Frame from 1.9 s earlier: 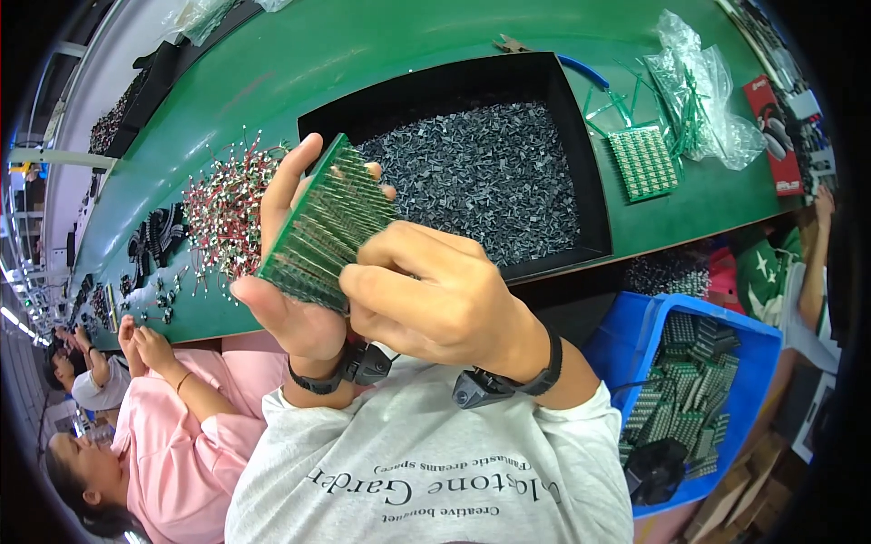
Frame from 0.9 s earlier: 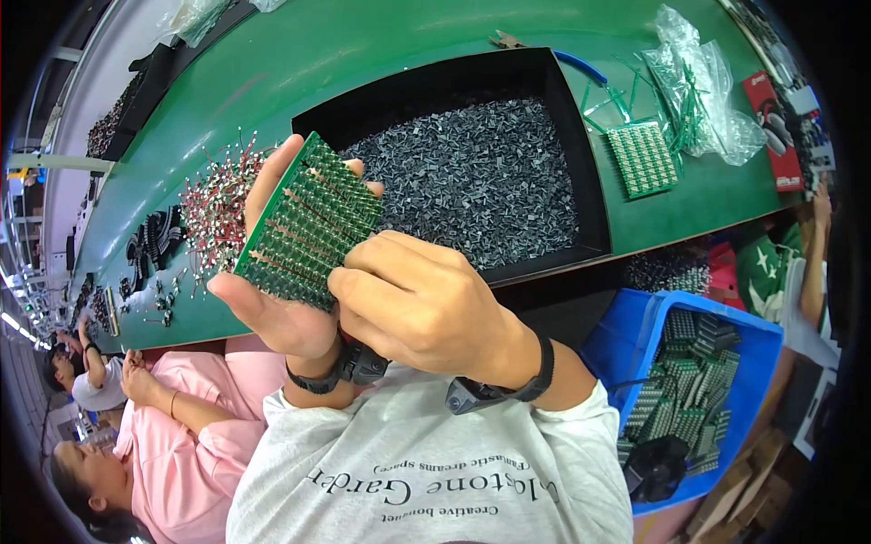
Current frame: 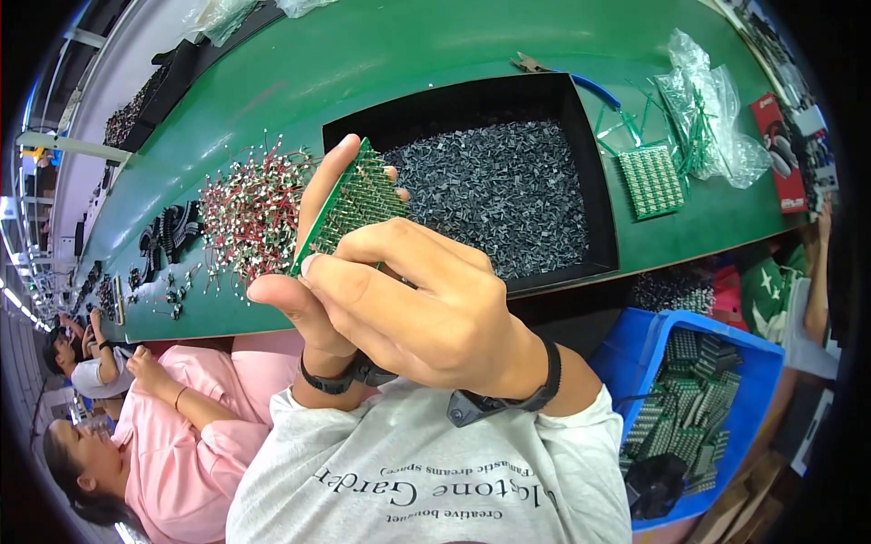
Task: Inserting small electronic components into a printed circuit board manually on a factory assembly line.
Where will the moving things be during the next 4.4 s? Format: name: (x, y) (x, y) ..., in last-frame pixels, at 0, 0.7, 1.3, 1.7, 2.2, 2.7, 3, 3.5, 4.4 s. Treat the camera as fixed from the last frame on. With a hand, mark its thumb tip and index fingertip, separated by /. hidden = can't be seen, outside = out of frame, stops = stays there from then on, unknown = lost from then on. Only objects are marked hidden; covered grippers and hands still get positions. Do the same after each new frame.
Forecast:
green circuit board panel: (351, 218) (341, 228) (348, 224) (332, 227) (344, 225) (335, 218) (336, 218) (329, 226) (335, 219)
left hand: (223, 318)/(343, 148) (215, 302)/(332, 151) (226, 310)/(341, 150) (210, 296)/(319, 146) (220, 306)/(324, 152) (210, 290)/(315, 144) (215, 289)/(314, 144) (205, 287)/(315, 144) (210, 280)/(319, 142)
right hand: (339, 287)/(317, 267) (398, 242)/(384, 232) (348, 295)/(341, 285) (411, 246)/(397, 232) (363, 284)/(358, 278) (355, 298)/(344, 280) (354, 302)/(344, 284) (387, 273)/(385, 266) (364, 303)/(357, 290)

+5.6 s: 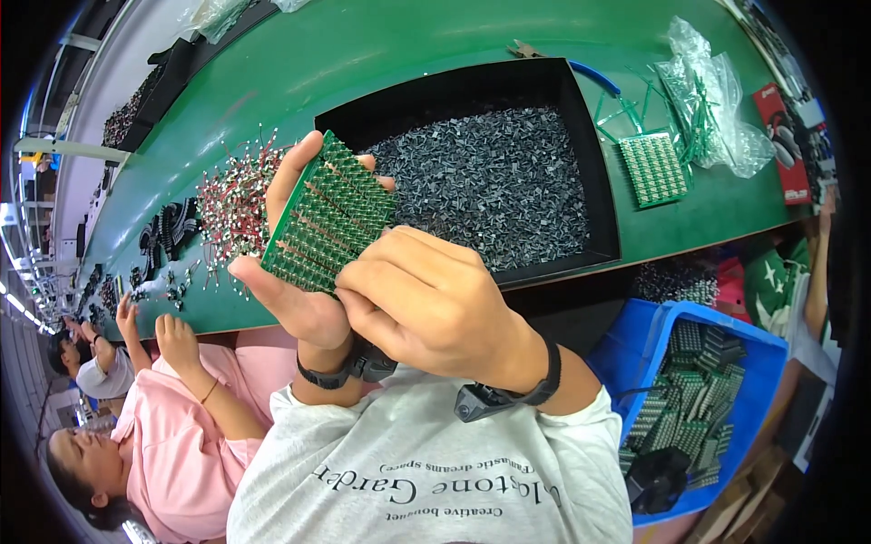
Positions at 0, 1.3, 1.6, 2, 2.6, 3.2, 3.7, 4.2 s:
green circuit board panel: (329, 216) (317, 223) (320, 222) (408, 276) (702, 188) (668, 160) (656, 160) (654, 162)
left hand: (205, 274)/(308, 138) (198, 268)/(292, 139) (193, 261)/(300, 137) (460, 399)/(320, 171) (477, 461)/(534, 379) (492, 417)/(532, 372) (495, 408)/(532, 367) (509, 401)/(539, 366)
right hand: (361, 288)/(357, 282) (420, 258)/(407, 251) (421, 271)/(418, 262) (472, 293)/(468, 204) (706, 215)/(726, 193) (679, 201)/(681, 180) (657, 203)/(655, 185) (749, 135)/(753, 120)

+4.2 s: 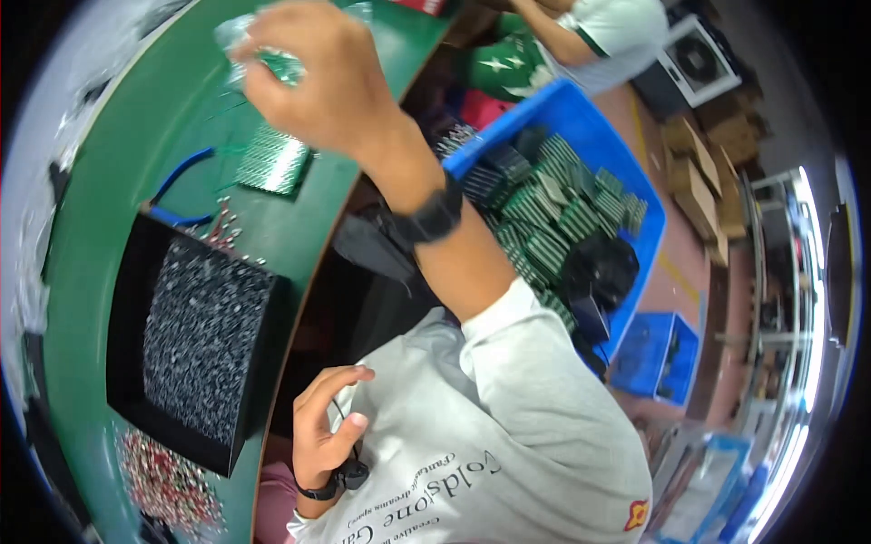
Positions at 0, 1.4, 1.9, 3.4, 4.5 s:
green circuit board panel: hidden hidden (518, 87) (167, 402) (160, 400)
left hand: (369, 416)/(363, 371) (365, 461)/(352, 404) outside/(343, 543) (186, 417)/(145, 343) (177, 419)/(134, 346)
right hand: (262, 67)/(252, 55) (476, 220)/(480, 202) (543, 98)/(543, 80) (164, 362)/(144, 368) (179, 371)/(150, 369)

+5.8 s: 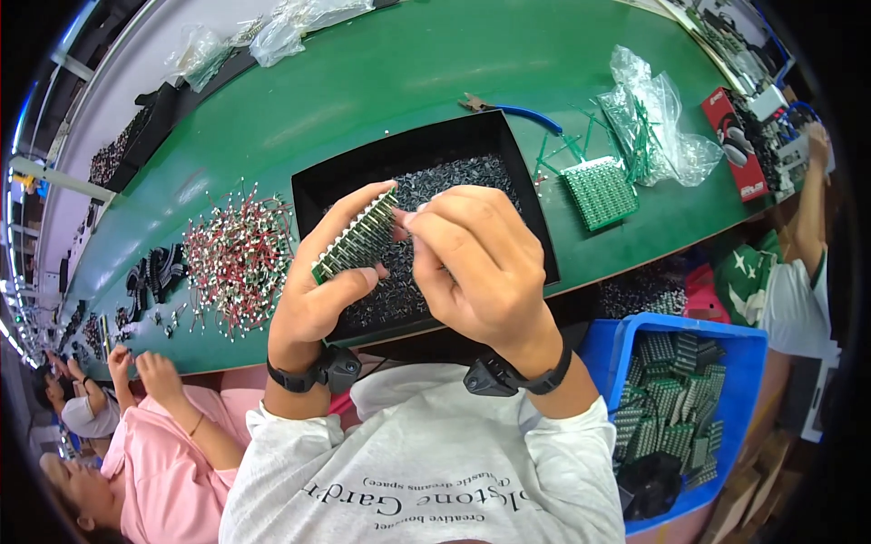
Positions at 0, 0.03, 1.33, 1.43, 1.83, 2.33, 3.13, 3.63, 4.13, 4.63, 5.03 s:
green circuit board panel: (359, 239) (359, 237) (334, 232) (337, 235) (341, 256) (354, 270) stops
left hand: (365, 279)/(387, 180) (365, 279)/(386, 181) (353, 259)/(361, 170) (351, 263)/(360, 173) (355, 285)/(376, 189) (342, 306)/(387, 197) (339, 304)/(378, 194) (347, 309)/(385, 201) (341, 300)/(377, 191) (346, 298)/(373, 192) (353, 300)/(381, 193)
right hand: (424, 238)/(410, 224) (420, 240)/(403, 221) (404, 274)/(383, 247) (420, 249)/(402, 230) (409, 224)/(392, 204) (416, 260)/(394, 223) (415, 249)/(407, 232) (392, 267)/(378, 241) (398, 246)/(390, 230) (379, 256)/(373, 244) (392, 260)/(372, 244)

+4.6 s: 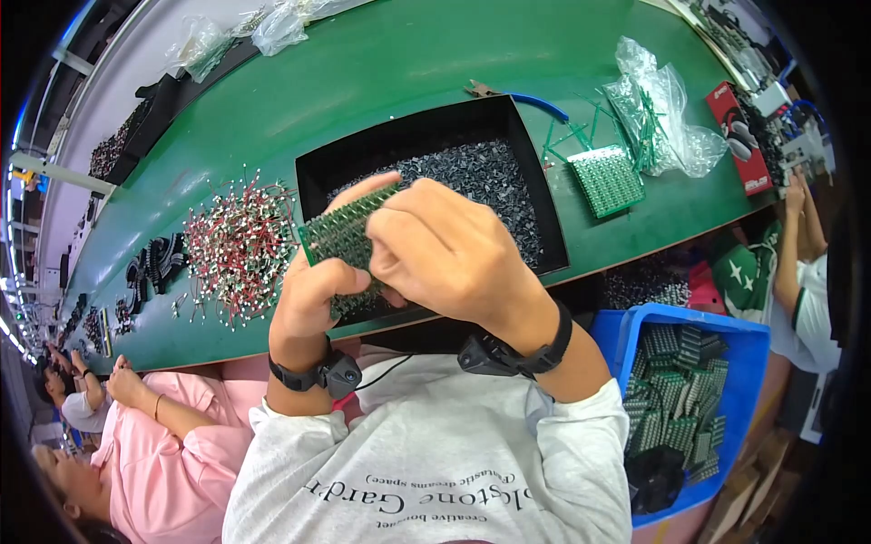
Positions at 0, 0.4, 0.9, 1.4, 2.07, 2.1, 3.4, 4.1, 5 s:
green circuit board panel: (351, 245) (355, 249) (354, 247) (354, 249) (361, 243) (360, 239) (327, 241) (326, 236) (333, 231)
left hand: (351, 282)/(379, 176) (358, 285)/(387, 176) (367, 285)/(390, 179) (359, 287)/(385, 176) (377, 282)/(386, 185) (370, 282)/(384, 183) (219, 253)/(345, 163) (236, 252)/(344, 160) (263, 243)/(351, 163)
right hand: (386, 239)/(381, 224) (399, 243)/(379, 224) (371, 263)/(358, 236) (404, 238)/(399, 225) (383, 297)/(369, 271) (390, 295)/(378, 270) (359, 274)/(339, 254) (378, 269)/(353, 240) (388, 262)/(358, 226)

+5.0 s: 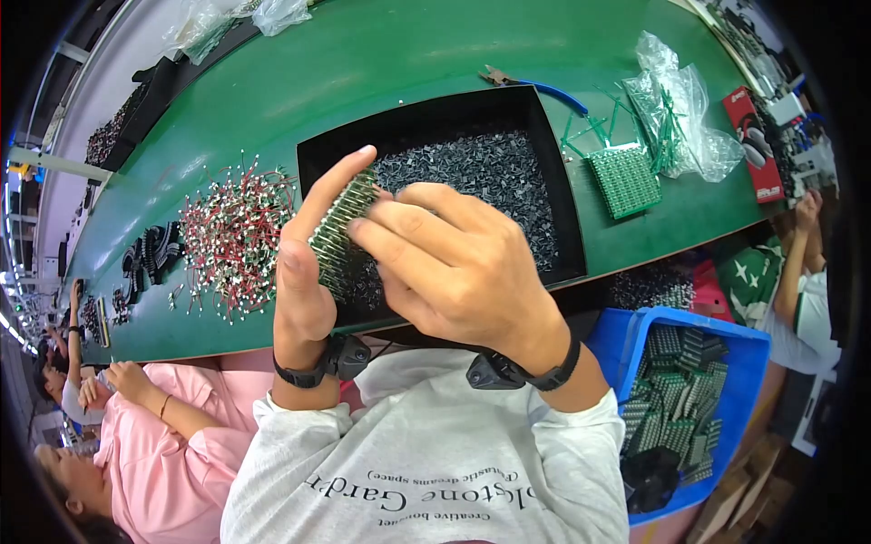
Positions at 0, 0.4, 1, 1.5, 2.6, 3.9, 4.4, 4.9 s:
green circuit board panel: (340, 231) (336, 228) (340, 229) (339, 230) (336, 234) (328, 250) (340, 265) (339, 258)
left hand: (261, 250)/(360, 152) (257, 246)/(348, 151) (260, 241)/(355, 154) (267, 242)/(352, 150) (237, 247)/(346, 150) (209, 314)/(335, 166) (195, 284)/(362, 172) (205, 252)/(356, 166)
right hand: (399, 263)/(368, 225) (388, 259)/(361, 214) (401, 262)/(367, 216) (414, 253)/(383, 215) (405, 241)/(384, 192) (380, 225)/(379, 202) (414, 270)/(400, 233) (431, 246)/(432, 236)

